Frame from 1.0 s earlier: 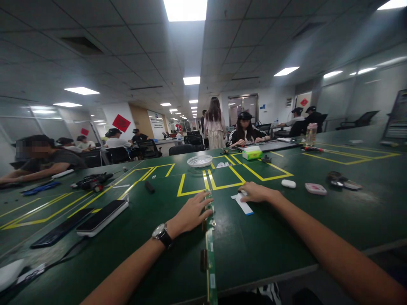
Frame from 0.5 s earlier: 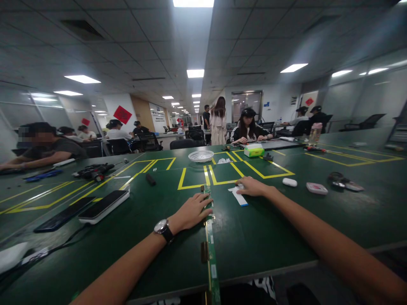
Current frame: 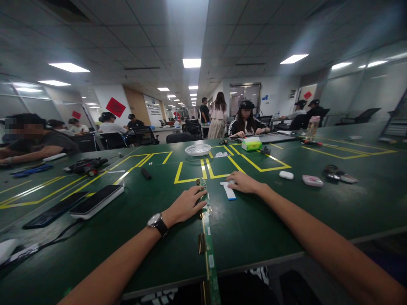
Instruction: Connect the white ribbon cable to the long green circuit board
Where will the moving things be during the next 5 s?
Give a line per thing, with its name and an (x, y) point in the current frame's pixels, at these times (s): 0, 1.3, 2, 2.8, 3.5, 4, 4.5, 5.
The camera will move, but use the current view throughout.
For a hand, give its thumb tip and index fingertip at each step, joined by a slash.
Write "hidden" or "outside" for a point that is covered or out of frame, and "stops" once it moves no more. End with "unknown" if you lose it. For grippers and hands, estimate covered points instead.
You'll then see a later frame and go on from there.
long green circuit board: (207, 229) (207, 228) (208, 228) (205, 228) (205, 228) (205, 225) (217, 176) (217, 177)
white ribbon cable: (229, 191) (222, 205) (220, 206) (222, 206) (222, 206) (224, 207) (242, 190) (242, 190)
left hand: (207, 202)/(209, 193) (207, 204)/(207, 193) (208, 204)/(207, 193) (208, 205)/(208, 191) (208, 204)/(209, 190) (197, 186)/(198, 176) (196, 189)/(198, 179) (200, 193)/(203, 184)
right hand: (228, 186)/(226, 181) (215, 197)/(211, 197) (213, 197)/(212, 198) (212, 198)/(209, 197) (212, 198)/(211, 199) (217, 196)/(204, 200) (240, 176)/(238, 174) (232, 179)/(237, 175)

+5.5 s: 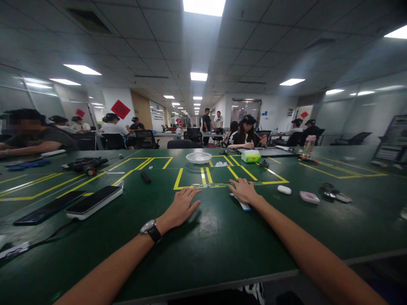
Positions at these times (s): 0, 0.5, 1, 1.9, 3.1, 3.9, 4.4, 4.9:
long green circuit board: (216, 186) (199, 223) (204, 237) (204, 240) (201, 235) (223, 188) (211, 208) (204, 235)
white ribbon cable: (243, 203) (243, 203) (241, 201) (215, 218) (217, 220) (237, 194) (237, 194) (246, 201)
left hand: (200, 201)/(203, 192) (196, 201)/(200, 190) (200, 216)/(200, 199) (202, 215)/(201, 200) (196, 195)/(196, 182) (197, 201)/(199, 189) (196, 200)/(198, 188) (202, 216)/(201, 198)
right hand: (229, 186)/(231, 182) (209, 220)/(201, 213) (234, 193)/(237, 193) (208, 208)/(206, 209) (214, 207)/(198, 207) (234, 186)/(237, 184) (218, 201)/(212, 196) (235, 188)/(235, 188)

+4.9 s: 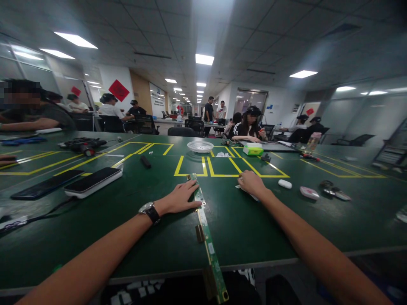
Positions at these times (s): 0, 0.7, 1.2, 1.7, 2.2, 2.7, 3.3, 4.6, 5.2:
long green circuit board: (203, 220) (203, 224) (204, 225) (206, 227) (203, 228) (202, 227) (199, 228) (218, 178) (219, 180)
white ribbon cable: (247, 191) (218, 204) (217, 205) (217, 206) (220, 205) (220, 205) (223, 206) (240, 193) (240, 193)
right hand: (236, 179)/(235, 179) (211, 194)/(209, 192) (209, 195)/(206, 192) (208, 195)/(206, 191) (208, 196)/(206, 193) (209, 196)/(207, 193) (213, 194)/(207, 192) (235, 179)/(232, 175) (234, 179)/(231, 178)

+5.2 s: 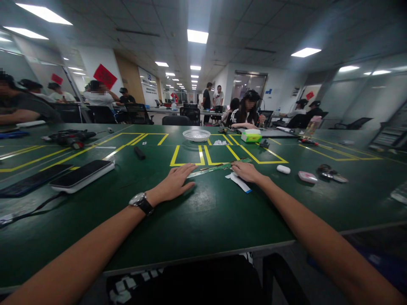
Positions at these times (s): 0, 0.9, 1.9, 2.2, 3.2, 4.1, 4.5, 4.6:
long green circuit board: (216, 168) (207, 222) (203, 226) stops
white ribbon cable: (239, 181) (238, 181) (226, 200) (226, 200) (225, 202) (228, 203) stops
left hand: (194, 182)/(198, 166) (204, 195)/(207, 179) (205, 183)/(204, 189) (205, 183)/(205, 189) (206, 188)/(203, 191) (207, 187)/(203, 195) stops
right hand: (232, 166)/(229, 166) (231, 169)/(236, 167) (208, 184)/(209, 186) (208, 184)/(209, 186) (208, 185)/(208, 188) (209, 186)/(210, 189) (209, 189)/(211, 193) (209, 189)/(211, 193)

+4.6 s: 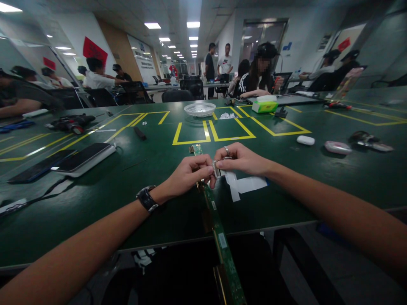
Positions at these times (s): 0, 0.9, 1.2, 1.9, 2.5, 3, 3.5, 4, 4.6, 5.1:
left hand: (216, 168)/(211, 177) (216, 165)/(213, 174) (215, 164)/(211, 174) (214, 168)/(209, 172) (212, 164)/(208, 173) (212, 162)/(205, 177) (210, 163)/(205, 180) (206, 153)/(207, 165) (212, 170)/(214, 151) (211, 169)/(214, 154)
right hand: (217, 167)/(219, 171) (216, 164)/(221, 167) (216, 163)/(220, 166) (215, 159)/(219, 165) (215, 160)/(219, 165) (215, 163)/(217, 167) (213, 167)/(217, 169) (215, 161)/(217, 166) (214, 155)/(216, 163) (213, 157)/(216, 164)

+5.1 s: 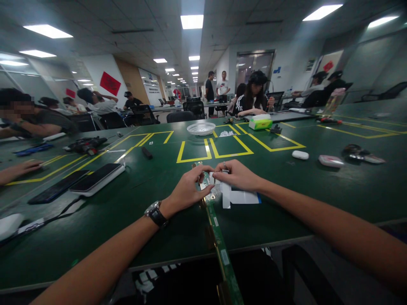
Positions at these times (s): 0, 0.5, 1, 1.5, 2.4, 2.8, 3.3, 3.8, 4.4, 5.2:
long green circuit board: (214, 221) (214, 222) (212, 217) (213, 216) (215, 216) (212, 217) (211, 214) (211, 182) (223, 161) (207, 208)
white ribbon cable: (234, 195) (233, 195) (236, 186) (234, 190) (227, 195) (228, 195) (230, 195) (253, 174) stops
left hand: (212, 185)/(214, 171) (212, 184)/(214, 169) (204, 184)/(203, 173) (208, 190)/(206, 172) (209, 190)/(209, 171) (210, 190)/(212, 171) (210, 191)/(212, 171) (195, 163)/(197, 154) (201, 172)/(204, 160) (207, 185)/(207, 167)
right hand: (214, 174)/(217, 180) (215, 173)/(216, 179) (221, 174)/(219, 174) (222, 181)/(216, 178) (217, 184)/(214, 182) (217, 184)/(215, 184) (217, 185)/(211, 181) (231, 164)/(226, 163) (241, 156)/(244, 152) (211, 191)/(203, 190)

